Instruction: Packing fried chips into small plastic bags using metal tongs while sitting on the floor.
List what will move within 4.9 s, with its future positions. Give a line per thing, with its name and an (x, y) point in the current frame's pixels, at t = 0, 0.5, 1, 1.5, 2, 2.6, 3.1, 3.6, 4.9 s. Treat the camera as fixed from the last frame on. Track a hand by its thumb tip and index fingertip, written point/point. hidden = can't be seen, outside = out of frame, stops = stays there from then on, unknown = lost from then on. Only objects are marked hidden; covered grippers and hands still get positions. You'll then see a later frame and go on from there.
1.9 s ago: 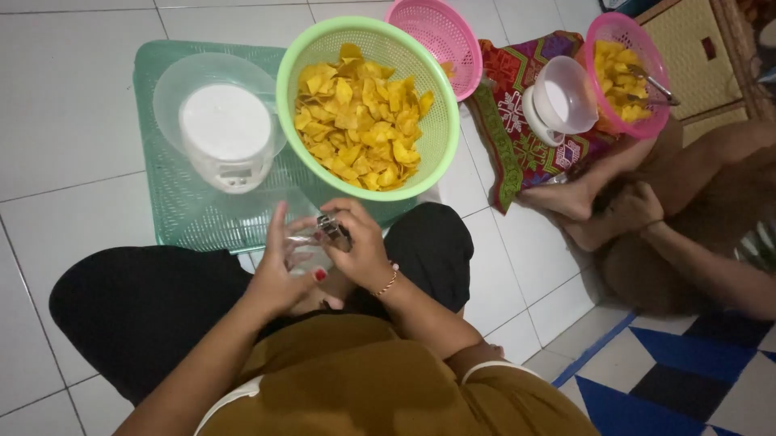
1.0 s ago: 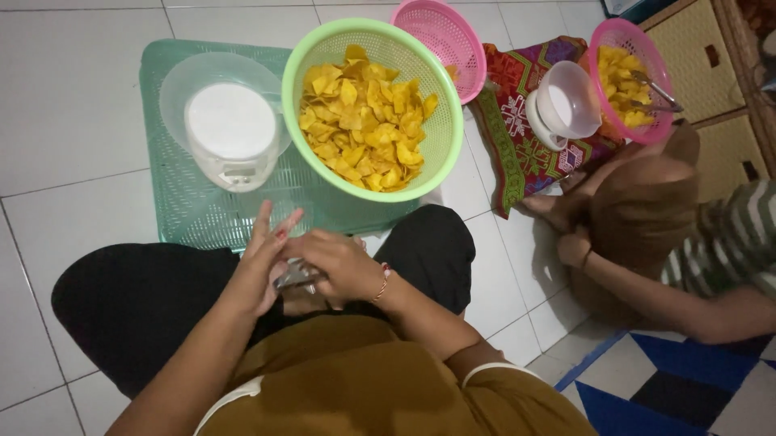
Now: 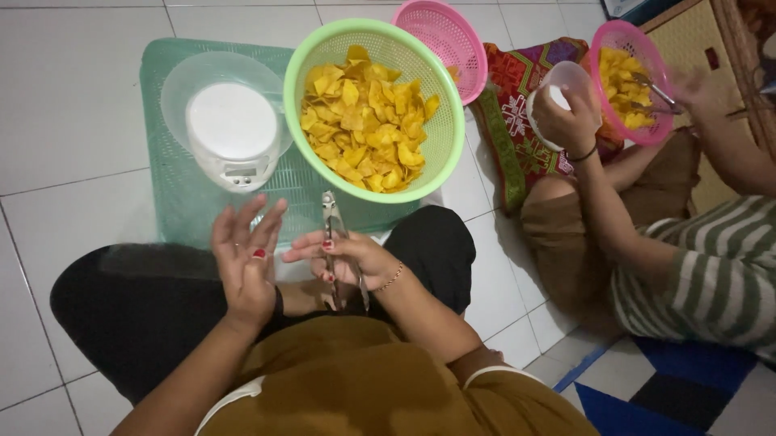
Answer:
metal tongs: (338, 248) (334, 258) (331, 263) (328, 262) (330, 264) (330, 258) (402, 145) (406, 145) (429, 88)
small clear plastic bag: (188, 258) (201, 280) (191, 256) (174, 243) (186, 243) (209, 234) (167, 221) (164, 214) (166, 214)
left hand: (263, 251)/(225, 208) (262, 255)/(251, 202) (261, 264)/(259, 203) (251, 242)/(220, 197) (272, 251)/(241, 198) (217, 226)/(232, 202) (194, 225)/(220, 210) stops
right hand: (324, 245)/(297, 243) (340, 254)/(285, 244) (345, 257)/(287, 239) (337, 244)/(278, 243) (342, 246)/(276, 229) (338, 238)/(286, 234) (415, 130)/(421, 117) (380, 150)/(421, 116) (423, 87)/(435, 68)

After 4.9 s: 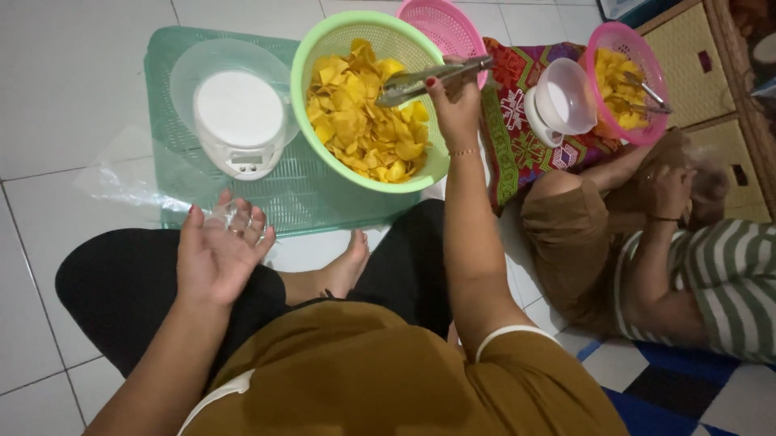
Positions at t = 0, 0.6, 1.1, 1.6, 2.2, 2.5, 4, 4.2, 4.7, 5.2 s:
metal tongs: (434, 79) (399, 119) (455, 115) (426, 122) (420, 121) (427, 118) (385, 217) (347, 242) (324, 242) (335, 231)
small clear plastic bag: (164, 194) (180, 204) (180, 196) (181, 197) (188, 198) (187, 196) (213, 153) (216, 140) (248, 166) (242, 163)
small bunch of yellow fried chips: hidden hidden hidden hidden hidden hidden (297, 196) (277, 188) (263, 178) (245, 173)
left hand: (195, 208)/(223, 195) (200, 212)/(230, 200) (201, 215)/(232, 202) (202, 214)/(234, 202) (208, 214)/(239, 204) (205, 217)/(235, 206) (226, 162)/(252, 156) (241, 167)/(263, 158) (281, 183)/(292, 170) (259, 180)/(271, 162)
right hand: (428, 78)/(441, 59) (380, 121)/(402, 109) (442, 111)/(463, 105) (410, 123)/(424, 112) (404, 124)/(415, 112) (412, 119)/(424, 109) (363, 234)/(382, 216) (326, 237)/(334, 236) (300, 241)/(306, 236) (331, 241)/(338, 227)

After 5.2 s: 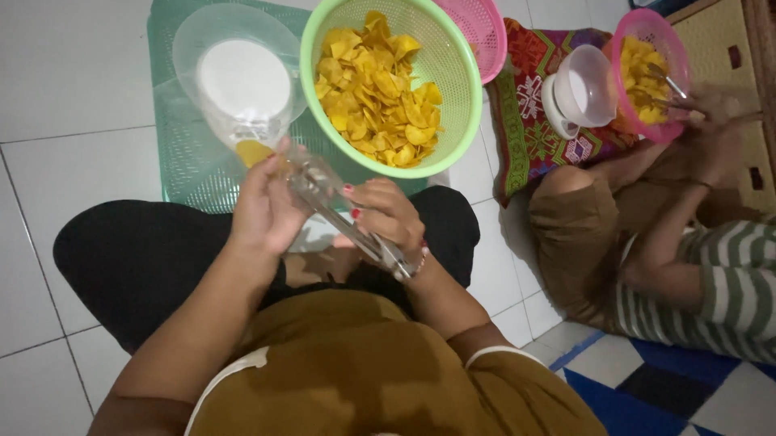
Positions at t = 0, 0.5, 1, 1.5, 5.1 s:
metal tongs: (349, 223) (368, 221) (373, 224) (368, 248) (478, 62)
small clear plastic bag: (252, 143) (236, 157) (242, 170) (253, 193) (141, 25)
small bunch of yellow fried chips: (255, 154) (263, 185) (263, 194) (270, 216) (135, 31)
left hand: (269, 161)/(282, 143) (240, 163)/(256, 141) (236, 166)/(250, 144) (251, 195)/(264, 171) outside
right hand: (344, 233)/(353, 219) (353, 237)/(366, 221) (354, 241)/(373, 220) (344, 258)/(365, 241) (500, 49)/(489, 34)

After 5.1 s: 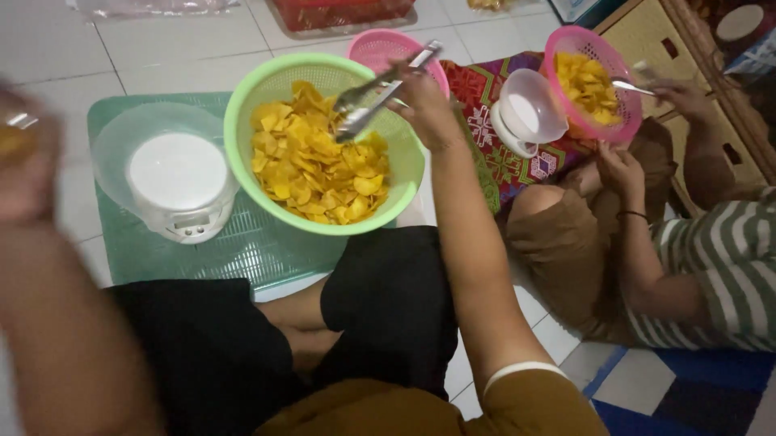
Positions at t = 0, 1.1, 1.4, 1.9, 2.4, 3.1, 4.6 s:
metal tongs: (386, 92) (370, 80) (361, 86) (367, 84) (373, 87) (364, 166) (327, 167)
small clear plastic bag: (18, 136) (152, 154) (150, 151) (161, 155) (154, 157) (155, 155) (186, 161)
small bunch of yellow fried chips: (12, 143) (152, 157) (147, 157) (159, 160) (157, 159) (145, 157) (176, 162)
left hand: outside/(6, 80) (105, 135)/(132, 118) (106, 134)/(128, 117) (118, 136)/(139, 119) (115, 136)/(136, 120) (99, 137)/(109, 116) (144, 144)/(149, 121)
right hand: (400, 75)/(389, 65) (382, 89)/(375, 73) (374, 82)/(366, 79) (356, 85)/(358, 87) (364, 87)/(368, 80) (343, 178)/(370, 151) (306, 202)/(336, 159)

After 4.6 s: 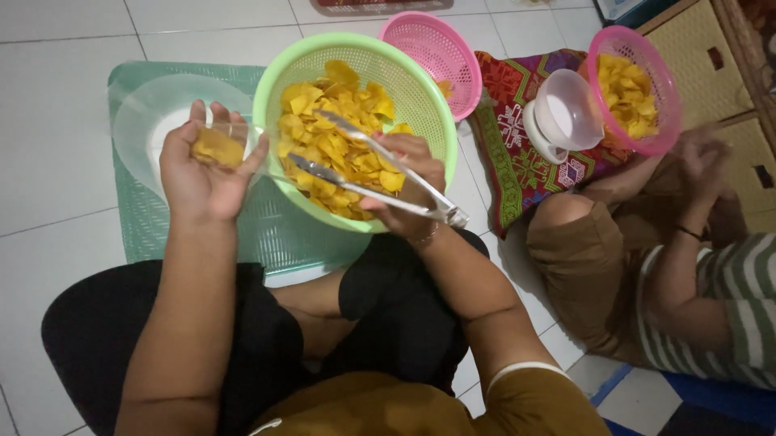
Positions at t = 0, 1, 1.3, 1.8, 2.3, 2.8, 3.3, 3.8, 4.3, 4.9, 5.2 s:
metal tongs: (378, 173) (416, 156) (389, 141) (406, 119) (407, 118) (418, 141) (330, 212) (335, 208) (351, 187) (419, 138) (398, 122)
small clear plastic bag: (228, 148) (242, 165) (238, 165) (240, 166) (240, 167) (234, 164) (244, 160) (241, 154) (219, 153) (230, 157) (229, 157)
small bunch of yellow fried chips: (218, 148) (234, 158) (226, 157) (228, 160) (229, 161) (221, 158) (241, 158) (241, 156) (209, 152) (219, 156) (216, 155)
left hand: (189, 128)/(195, 104) (184, 133)/(207, 126) (177, 132)/(198, 128) (186, 137)/(206, 116) (186, 138)/(206, 118) (178, 139)/(195, 119) (209, 146)/(219, 116) (254, 150)/(256, 119) (197, 136)/(195, 113) (202, 134)/(212, 121) (197, 136)/(207, 120)
right hand: (353, 207)/(389, 165) (390, 181)/(409, 142) (355, 160)/(381, 127) (390, 123)/(404, 105) (381, 127)/(395, 109) (414, 153)/(422, 128) (315, 222)/(320, 210) (315, 218)/(327, 195) (333, 222)/(361, 174) (399, 157)/(423, 122) (380, 128)/(395, 110)

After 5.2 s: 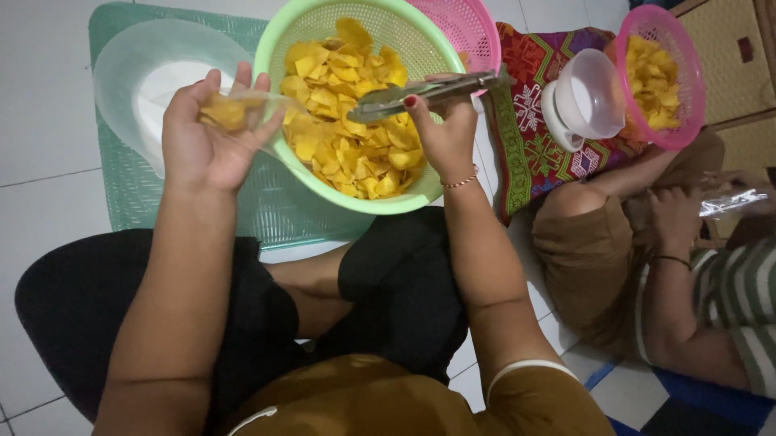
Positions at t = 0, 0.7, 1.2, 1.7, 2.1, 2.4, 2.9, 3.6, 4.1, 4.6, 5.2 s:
metal tongs: (427, 94) (416, 96) (410, 96) (410, 136) (390, 147) (390, 159) (361, 170) (347, 170) (349, 169) (347, 168) (367, 155)
small clear plastic bag: (240, 115) (241, 117) (241, 118) (245, 119) (243, 121) (242, 121) (234, 108) (241, 93) (251, 94) (240, 90) (202, 86)
small bunch of yellow fried chips: (226, 111) (227, 112) (226, 113) (232, 115) (227, 114) (226, 112) (221, 102) (221, 81) (233, 84) (222, 79) (176, 71)
left hand: (207, 87)/(217, 70) (208, 87)/(218, 69) (207, 86)/(216, 68) (213, 89)/(223, 73) (204, 90)/(220, 70) (199, 86)/(213, 66) (221, 93)/(224, 71) (254, 101)/(260, 92) (271, 109)/(272, 117) (254, 106)/(257, 106) (211, 89)/(216, 90)
right hand: (407, 99)/(425, 80) (394, 100)/(410, 84) (391, 100)/(403, 86) (415, 153)/(426, 121) (381, 178)/(404, 139) (379, 190)/(394, 147) (348, 195)/(364, 162) (331, 184)/(356, 161) (333, 184)/(352, 163) (330, 183)/(349, 161) (350, 181)/(379, 149)

